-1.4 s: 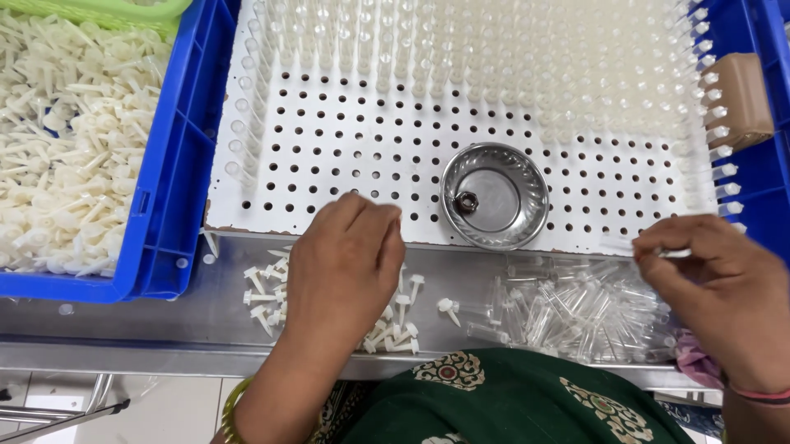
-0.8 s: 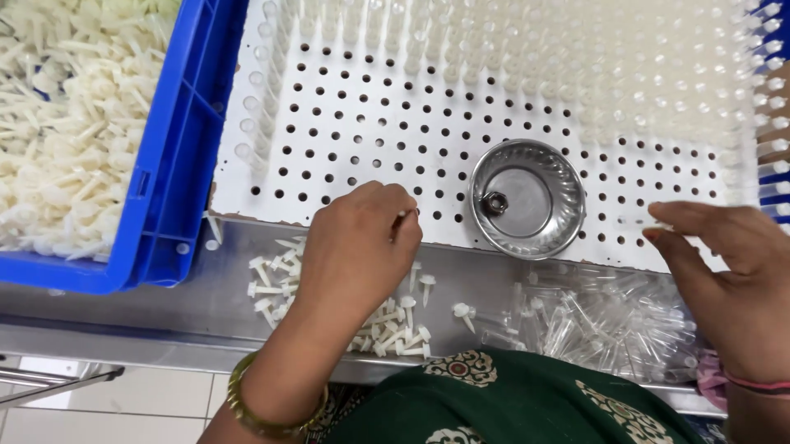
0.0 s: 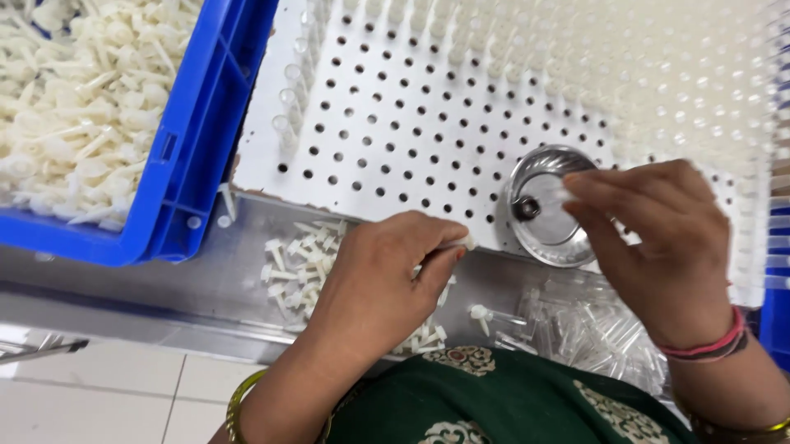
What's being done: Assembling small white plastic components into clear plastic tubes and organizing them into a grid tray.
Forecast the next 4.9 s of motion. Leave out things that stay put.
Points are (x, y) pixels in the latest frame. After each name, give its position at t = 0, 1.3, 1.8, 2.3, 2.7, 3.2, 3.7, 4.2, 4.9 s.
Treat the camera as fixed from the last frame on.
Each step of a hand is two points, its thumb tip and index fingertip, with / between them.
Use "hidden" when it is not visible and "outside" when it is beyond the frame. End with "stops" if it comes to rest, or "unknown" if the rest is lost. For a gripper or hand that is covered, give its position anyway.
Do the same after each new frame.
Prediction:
clear plastic tube: (558, 196) (724, 166) hidden hidden hidden hidden hidden hidden hidden
white plastic applicator plug: (463, 242) (745, 167) hidden hidden hidden hidden hidden hidden hidden
clear plastic tube: hidden hidden hidden (599, 287) (574, 199) (551, 203) (624, 197) (630, 278) (707, 159)
white plastic applicator plug: hidden hidden hidden hidden (462, 300) (472, 280) (520, 264) (644, 294) (722, 156)
left hand: (458, 250)/(460, 230) (553, 285)/(553, 230) (411, 263)/(404, 252) (423, 292)/(426, 288) (437, 299)/(449, 286) (466, 294)/(466, 279) (502, 279)/(505, 262) (609, 316)/(634, 294) (518, 275)/(527, 229)
right hand: (564, 202)/(565, 181) (728, 168)/(733, 173) (667, 269)/(668, 265) (661, 318)/(622, 285) (591, 212)/(601, 196) (553, 212)/(560, 193) (647, 207)/(643, 194) (674, 276)/(650, 260) (705, 156)/(730, 159)

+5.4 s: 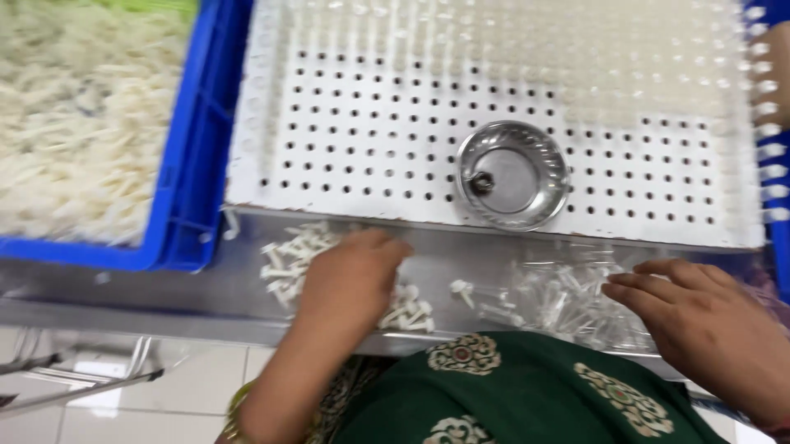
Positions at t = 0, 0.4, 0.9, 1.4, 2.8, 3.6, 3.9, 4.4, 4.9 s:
clear plastic tube: hidden (642, 259) (653, 199) (525, 174) (587, 239) hidden hidden hidden hidden
white plastic applicator plug: hidden hidden (429, 246) (427, 224) (568, 239) hidden hidden hidden hidden
clear plastic tube: hidden hidden hidden hidden hidden hidden hidden (596, 207) (518, 180)
left hand: (391, 263)/(400, 248) (394, 273)/(398, 270) (415, 257)/(412, 250) (422, 235)/(414, 233) (545, 256)/(561, 237) (399, 240)/(395, 218) (404, 256)/(404, 253) (419, 307)/(421, 296) (420, 292)/(426, 292)
right hand: (650, 311)/(612, 284) (649, 290)/(637, 247) (651, 209)/(667, 185) (546, 179)/(544, 153) (628, 241)/(605, 228) (686, 207)/(697, 208) (631, 303)/(600, 275) (606, 225)/(597, 194) (529, 184)/(524, 164)

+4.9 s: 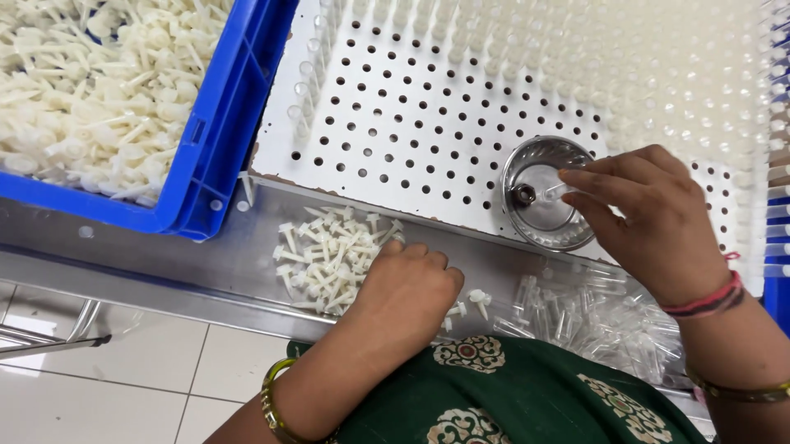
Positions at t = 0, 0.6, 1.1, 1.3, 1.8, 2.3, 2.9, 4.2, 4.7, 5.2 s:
clear plastic tube: (558, 191) (547, 183) (610, 185) (636, 224) (631, 267) (629, 291) hidden hidden hidden hidden
white plastic applicator plug: hidden (456, 246) (508, 239) (597, 247) (650, 277) (646, 295) hidden hidden hidden hidden
clear plastic tube: hidden hidden hidden hidden hidden hidden hidden (608, 205) (553, 190) (613, 215)
white plastic applicator plug: (479, 300) (479, 300) (479, 300) (479, 300) (479, 300) (479, 300) (479, 300) (508, 282) (480, 269) (557, 237)
left hand: (435, 293)/(441, 293) (462, 258)/(456, 241) (495, 261)/(491, 243) (571, 274)/(578, 251) (603, 298)/(639, 268) (605, 315)/(633, 282) (466, 242)/(467, 204) (507, 295)/(496, 282) (472, 281)/(469, 272) (537, 249)/(548, 238)
right hand: (569, 197)/(567, 175) (557, 192)/(555, 169) (614, 204)/(617, 177) (666, 231)/(656, 208) (677, 271)/(658, 250) (679, 287)/(658, 273) (713, 205)/(735, 202) (615, 224)/(624, 199) (572, 198)/(567, 178) (653, 218)/(644, 200)

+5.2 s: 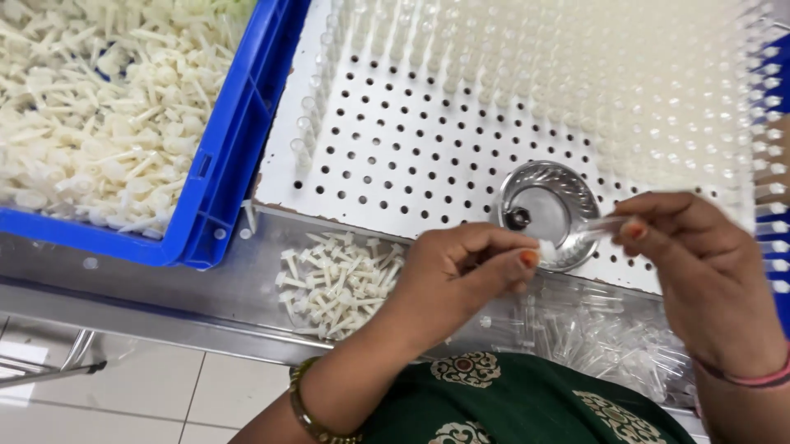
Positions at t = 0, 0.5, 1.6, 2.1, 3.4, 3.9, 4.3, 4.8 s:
clear plastic tube: (597, 228) (603, 277) hidden hidden hidden hidden hidden hidden
white plastic applicator plug: (543, 252) (597, 279) hidden hidden hidden hidden hidden hidden
clear plastic tube: hidden hidden hidden hidden (535, 207) (616, 270) (605, 257) (627, 138)
white plastic applicator plug: hidden hidden hidden hidden (470, 264) (603, 280) (598, 262) (645, 124)
left hand: (524, 264)/(535, 252) (567, 300)/(597, 279) (404, 265)/(403, 250) (419, 305)/(421, 298) (464, 277)/(463, 265) (593, 290)/(590, 279) (587, 281)/(594, 262) (471, 252)/(469, 214)
right hand: (635, 231)/(625, 214) (648, 280)/(623, 265) (650, 264)/(670, 251) (570, 323)/(572, 275) (546, 216)/(543, 195) (659, 269)/(637, 250) (643, 255)/(617, 246) (617, 133)/(643, 123)

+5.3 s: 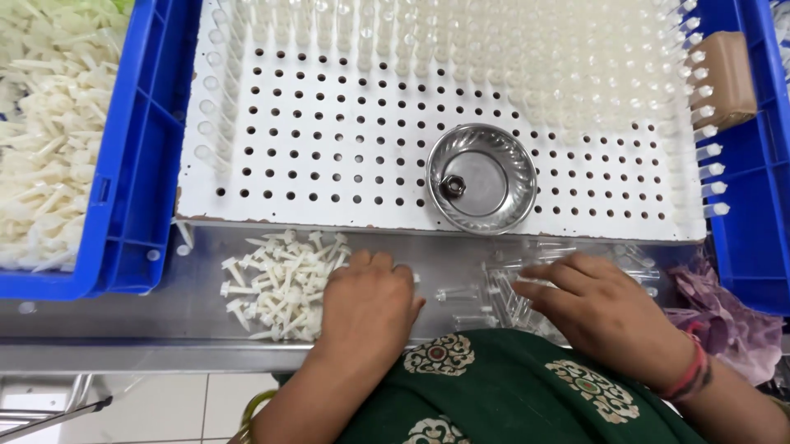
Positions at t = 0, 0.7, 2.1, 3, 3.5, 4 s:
clear plastic tube: hidden hidden (459, 183) (529, 229) (530, 87) hidden
white plastic applicator plug: hidden hidden (395, 229) (507, 243) (539, 77) hidden
left hand: (416, 300)/(401, 287) (379, 220)/(375, 219) (392, 246)/(394, 232) (498, 261)/(492, 234) (391, 234)/(370, 190) (375, 258)/(362, 257)
right hand: (543, 306)/(522, 285) (545, 293)/(541, 274) (483, 189)/(476, 167) (567, 221)/(543, 209) (522, 91)/(542, 83) (521, 284)/(500, 261)

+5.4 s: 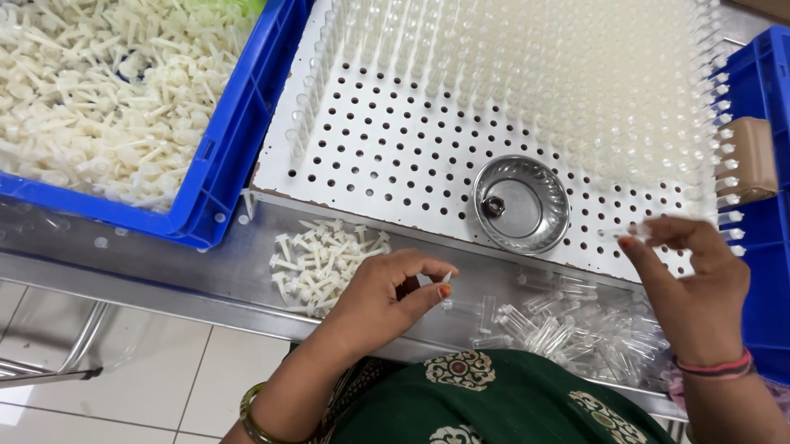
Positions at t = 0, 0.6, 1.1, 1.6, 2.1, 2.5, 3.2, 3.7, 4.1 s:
clear plastic tube: (623, 232) (511, 201) (523, 201) (577, 270) (637, 206) (615, 186) hidden hidden hidden
white plastic applicator plug: (447, 276) (462, 276) (456, 249) (563, 264) (657, 204) (630, 179) hidden hidden hidden
clear plastic tube: hidden hidden hidden hidden hidden hidden hidden (580, 281) (548, 214)
white plastic applicator plug: hidden hidden hidden hidden hidden hidden (414, 318) (442, 298) hidden
left hand: (446, 293)/(449, 276) (454, 285)/(445, 284) (447, 259)/(449, 242) (539, 275)/(552, 258) (535, 296)/(537, 253) (449, 259)/(445, 230) (411, 278)/(411, 273) (437, 307)/(429, 293) (423, 231)/(423, 229)
right hand: (619, 244)/(643, 235) (523, 208)/(526, 189) (531, 211)/(536, 198) (616, 263)/(598, 250) (642, 224)/(647, 219) (612, 184)/(636, 186) (554, 339)/(522, 315) (602, 302)/(582, 276) (555, 223)/(560, 205)

